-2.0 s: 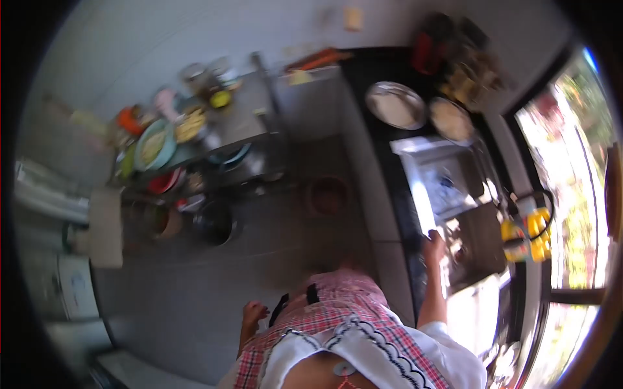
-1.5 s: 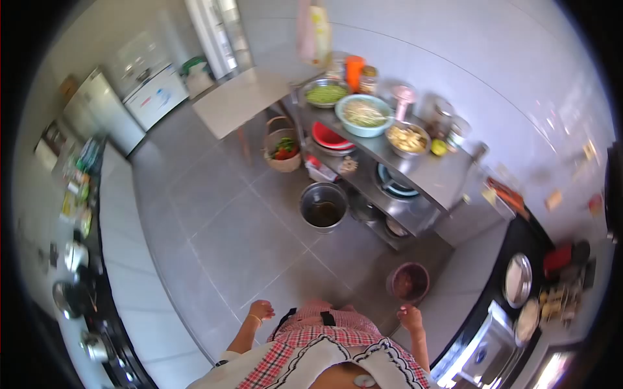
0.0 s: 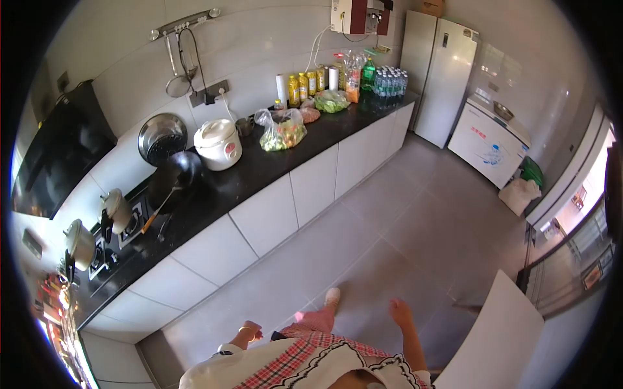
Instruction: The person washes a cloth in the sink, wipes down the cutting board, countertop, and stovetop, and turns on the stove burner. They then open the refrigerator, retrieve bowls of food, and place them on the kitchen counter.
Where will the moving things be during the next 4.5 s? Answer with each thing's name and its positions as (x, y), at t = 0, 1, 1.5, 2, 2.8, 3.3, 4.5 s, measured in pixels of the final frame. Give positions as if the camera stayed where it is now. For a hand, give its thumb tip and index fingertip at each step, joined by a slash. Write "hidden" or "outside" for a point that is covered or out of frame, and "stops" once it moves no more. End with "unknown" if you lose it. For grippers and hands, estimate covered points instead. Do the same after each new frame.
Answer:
silver right-hand refrigerator door: (446, 84) (446, 84) (446, 84) (446, 84) (446, 88) (449, 78) (487, 97)
left hand: (261, 325)/(262, 329) (359, 179)/(359, 182) (398, 128)/(398, 127) (430, 92)/(430, 92) (439, 62)/(433, 61) (438, 63)/(434, 61) (436, 83)/(436, 84)
right hand: (391, 307)/(391, 305) (441, 184)/(443, 187) (438, 167)/(438, 169) (456, 162)/(456, 164) (447, 124)/(447, 126) (456, 119)/(456, 121) (474, 92)/(476, 97)

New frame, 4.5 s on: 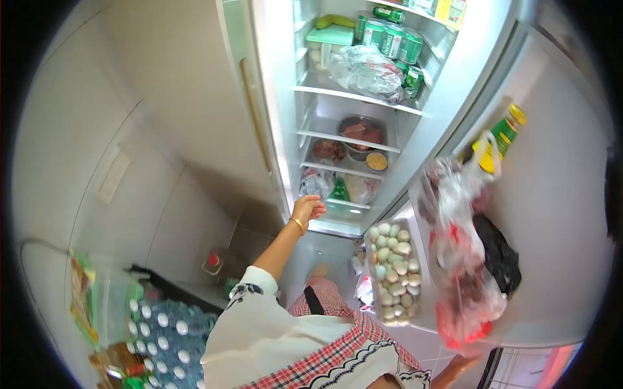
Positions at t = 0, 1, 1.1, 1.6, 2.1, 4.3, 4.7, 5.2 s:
silver right-hand refrigerator door: (511, 219) (470, 265) stops
steel bowl of chopped meat: (328, 151) (328, 151) (328, 151) (328, 151) (328, 151) hidden (340, 152) (317, 207)
left hand: (319, 201)/(319, 198) (322, 203)/(323, 205) (312, 214)/(313, 217) (300, 244)/(302, 246) (287, 276)/(287, 277) unknown
right hand: (492, 343)/(491, 331) (358, 295)/(357, 295) (352, 265)/(351, 266) (335, 247)/(334, 250) (322, 202)/(320, 203) unknown

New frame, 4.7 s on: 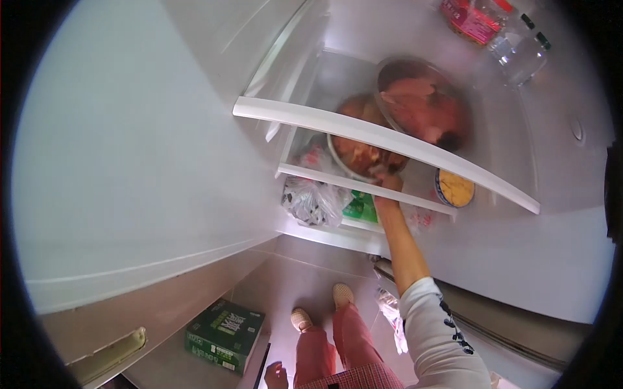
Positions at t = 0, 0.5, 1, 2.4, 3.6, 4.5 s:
steel bowl of chopped meat: (368, 139) (326, 290) (272, 328) (266, 344) (350, 370) (302, 374)
clear plastic bag of dark food with red print: (313, 190) (313, 190) (313, 190) (365, 321) (558, 123) (445, 210)
left hand: (283, 368)/(281, 364) (303, 334)/(290, 309) (273, 366)/(254, 345) (265, 387)/(254, 362) (404, 356)/(367, 371) (458, 281)/(444, 286)
right hand: (379, 171)/(380, 170) (350, 318)/(354, 310) (336, 270)/(347, 246) (370, 303)/(364, 293) (555, 114)/(551, 115) (403, 169)/(388, 153)

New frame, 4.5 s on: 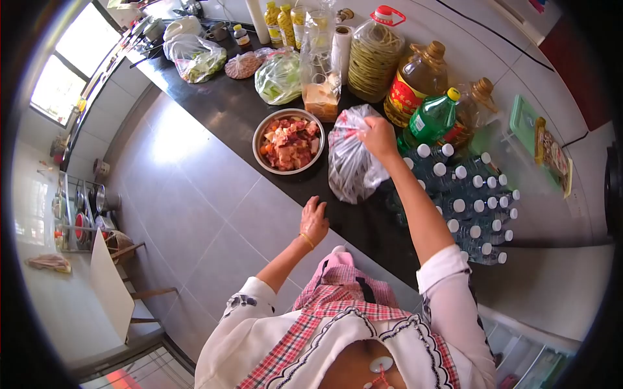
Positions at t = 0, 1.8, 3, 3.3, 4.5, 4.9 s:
silver right-hand refrigerator door: (251, 228) (251, 228) (251, 228) (251, 228) outside (488, 385)
small bowl of yellow food: hidden (456, 377) (362, 353) (361, 351) (349, 300) (348, 279)
left hand: (325, 219)/(325, 203) (409, 302)/(406, 292) (359, 376)/(377, 362) (351, 373)/(370, 357) (334, 318)/(350, 302) (334, 304)/(338, 281)
right hand: (362, 134)/(367, 132) (469, 378)/(468, 377) outside/(367, 378) outside outside (476, 356)/(482, 355)

